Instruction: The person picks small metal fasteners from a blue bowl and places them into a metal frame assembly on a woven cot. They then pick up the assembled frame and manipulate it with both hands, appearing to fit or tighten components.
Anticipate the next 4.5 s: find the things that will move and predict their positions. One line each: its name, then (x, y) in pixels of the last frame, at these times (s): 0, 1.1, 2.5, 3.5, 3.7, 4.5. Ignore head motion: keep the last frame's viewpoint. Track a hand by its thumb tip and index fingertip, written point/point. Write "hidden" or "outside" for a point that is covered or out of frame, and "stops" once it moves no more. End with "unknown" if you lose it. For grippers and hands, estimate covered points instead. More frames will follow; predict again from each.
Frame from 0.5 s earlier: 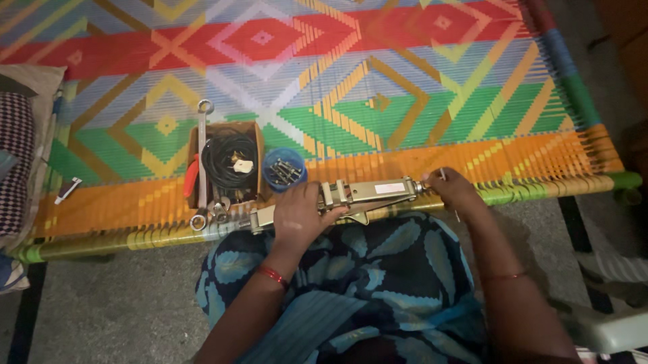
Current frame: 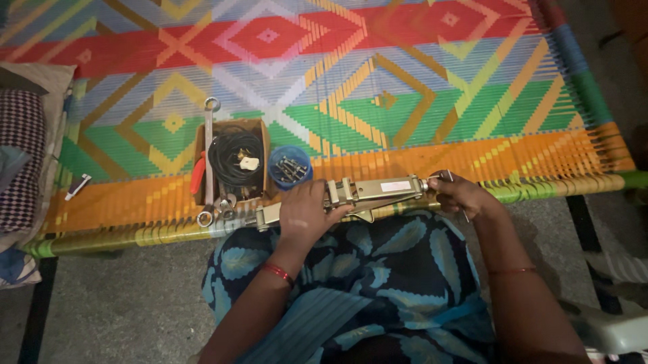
metal scissor jack frame: (344, 197) (345, 198) (346, 198) (385, 199) stops
small flat metal wrench: (458, 197) (449, 179) (446, 177) hidden hidden hidden
left hand: (350, 208)/(324, 188) (351, 208)/(323, 185) (350, 209)/(324, 186) (383, 212)/(365, 192) (391, 212)/(365, 191) (287, 204)/(290, 210)
right hand: (430, 180)/(432, 188) (436, 170)/(430, 176) (432, 172)/(430, 183) (393, 215)/(392, 183) (398, 208)/(394, 176) (403, 206)/(401, 172)

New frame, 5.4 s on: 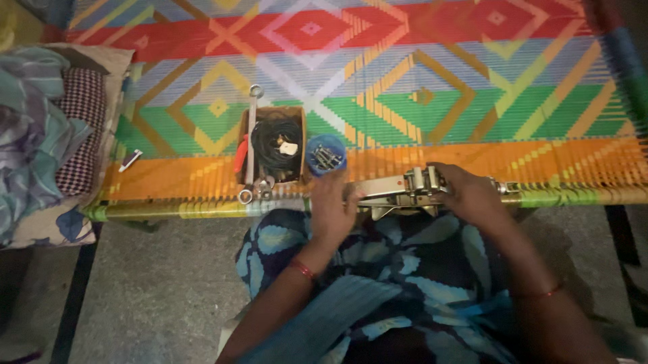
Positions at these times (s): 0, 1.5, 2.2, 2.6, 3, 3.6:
small flat metal wrench: hidden (392, 184) (318, 183) stops
left hand: (359, 191)/(342, 170) (397, 203)/(402, 198) (314, 191)/(317, 178) (311, 193)/(312, 184) stops
right hand: (434, 198)/(436, 164) (426, 166)/(424, 152) (408, 186)/(415, 170) (412, 189)/(417, 170) (413, 192)/(419, 174) (437, 164)/(434, 165)

